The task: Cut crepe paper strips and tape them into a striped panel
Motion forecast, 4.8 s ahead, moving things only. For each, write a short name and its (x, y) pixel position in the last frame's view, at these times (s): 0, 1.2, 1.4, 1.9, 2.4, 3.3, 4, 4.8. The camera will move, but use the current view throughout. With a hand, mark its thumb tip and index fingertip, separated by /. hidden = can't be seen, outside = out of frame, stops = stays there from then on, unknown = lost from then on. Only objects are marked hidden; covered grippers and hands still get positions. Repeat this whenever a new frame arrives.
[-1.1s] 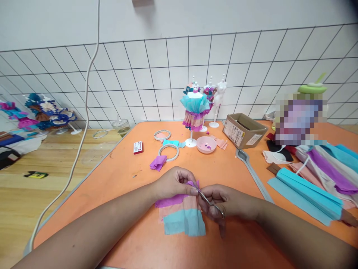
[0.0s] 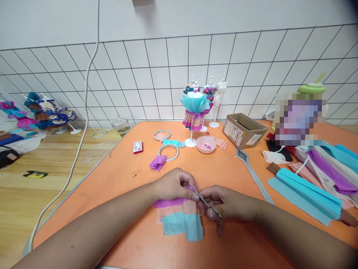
striped crepe paper panel (purple, peach, blue): (179, 215) (177, 216) (177, 217) (176, 217) (175, 217) (179, 201) (189, 161) (194, 160)
small metal scissors: (206, 203) (204, 205) (203, 205) (203, 205) (203, 206) (219, 165) (220, 168) (227, 164)
left hand: (200, 203)/(195, 195) (200, 206)/(195, 199) (199, 206)/(195, 200) (200, 206)/(195, 200) (199, 208)/(196, 201) (196, 178)/(198, 170) (182, 157)/(182, 146) (180, 154)/(172, 140)
right hand: (208, 220)/(204, 216) (205, 224)/(203, 219) (204, 223)/(202, 220) (203, 225)/(201, 218) (203, 224)/(202, 219) (215, 172)/(220, 171) (212, 169)/(217, 175) (212, 172)/(227, 166)

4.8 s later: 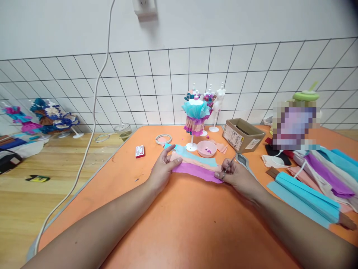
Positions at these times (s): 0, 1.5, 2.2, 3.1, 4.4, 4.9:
striped crepe paper panel (purple, peach, blue): (196, 164) (177, 215) (175, 206) (176, 214) stops
small metal scissors: (228, 168) (212, 203) (212, 199) (211, 208) stops
left hand: (182, 158)/(174, 144) (196, 213)/(205, 171) (196, 188)/(191, 187) (201, 195)/(199, 192) (200, 195)/(197, 194) (200, 196)/(193, 196)
right hand: (213, 176)/(228, 170) (207, 210)/(210, 205) (209, 214)/(210, 205) (208, 226)/(217, 218) (208, 223)/(218, 222) (206, 221)/(217, 221)

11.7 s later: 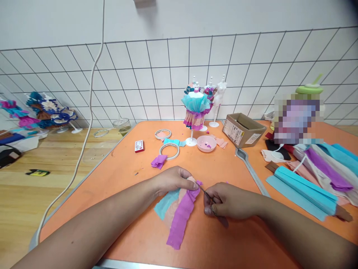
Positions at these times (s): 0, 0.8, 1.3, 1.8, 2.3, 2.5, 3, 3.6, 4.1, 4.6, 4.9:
striped crepe paper panel (purple, peach, blue): (177, 209) (175, 206) (175, 207) (175, 207) (179, 209) (172, 219) (177, 181) (177, 179) stops
small metal scissors: (209, 196) (208, 194) (208, 194) (208, 193) (211, 172) (216, 172) (217, 172) (215, 164) stops
tiny purple crepe paper scrap: hidden (199, 179) (200, 181) hidden hidden hidden (193, 190) (193, 190) (204, 166) hidden hidden
left hand: (199, 190)/(197, 190) (198, 186)/(194, 187) (198, 187)/(195, 188) (199, 187)/(195, 188) (197, 188)/(196, 189) (197, 203)/(200, 202) (186, 158)/(185, 162) (186, 159)/(183, 159) (182, 155)/(177, 157) stops
right hand: (206, 213)/(212, 215) (205, 209)/(211, 211) (206, 210)/(212, 213) (208, 211)/(210, 214) (213, 180)/(209, 172) (218, 179)/(214, 165) (221, 180)/(219, 169) (203, 185)/(200, 190) (213, 172)/(208, 173) (245, 125)/(242, 123) (242, 119)/(250, 122)

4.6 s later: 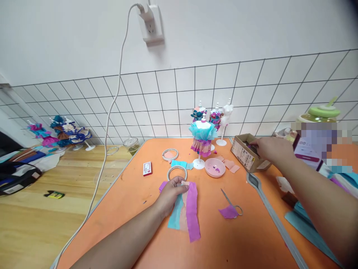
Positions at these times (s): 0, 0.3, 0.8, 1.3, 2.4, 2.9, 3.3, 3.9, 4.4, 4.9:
striped crepe paper panel (purple, peach, blue): (185, 209) (184, 211) (198, 233) (204, 236) (207, 244) (197, 213) (199, 211) (208, 231) stops
left hand: (191, 187)/(186, 184) (192, 189)/(186, 183) (201, 196)/(199, 190) (201, 196)/(202, 191) (200, 204)/(199, 189) (192, 197)/(197, 188) (196, 210)/(199, 192) (199, 216)/(203, 195) (195, 200)/(199, 188) (162, 180)/(156, 175)
right hand: (257, 149)/(253, 147) (254, 146)/(262, 148) (199, 195)/(203, 198) (208, 193)/(210, 202) (206, 199)/(207, 201) (207, 209)/(203, 206) (207, 212)/(204, 190) (217, 203)/(219, 202) (216, 212)/(217, 213) (212, 217)/(202, 210)

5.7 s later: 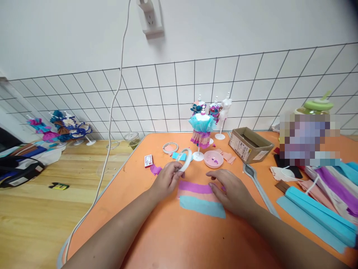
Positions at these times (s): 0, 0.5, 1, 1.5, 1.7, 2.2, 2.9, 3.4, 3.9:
white tape roll: (185, 161) (196, 183) (204, 179) (197, 187) (194, 191) (194, 177) (193, 176) (192, 179) (189, 176)
left hand: (181, 172)/(184, 173) (197, 204)/(190, 192) (207, 211)/(201, 194) (194, 202)/(191, 206) (188, 190)/(189, 195) (205, 199)/(200, 195) (203, 195)/(200, 193) (205, 196)/(200, 194) (200, 190)/(195, 188)
right hand: (213, 185)/(208, 179) (208, 189)/(204, 188) (205, 192)/(208, 192) (213, 189)/(211, 177) (210, 194)/(207, 191) (206, 188)/(212, 182) (207, 187)/(207, 173) (209, 183)/(209, 182) (217, 179)/(214, 174)

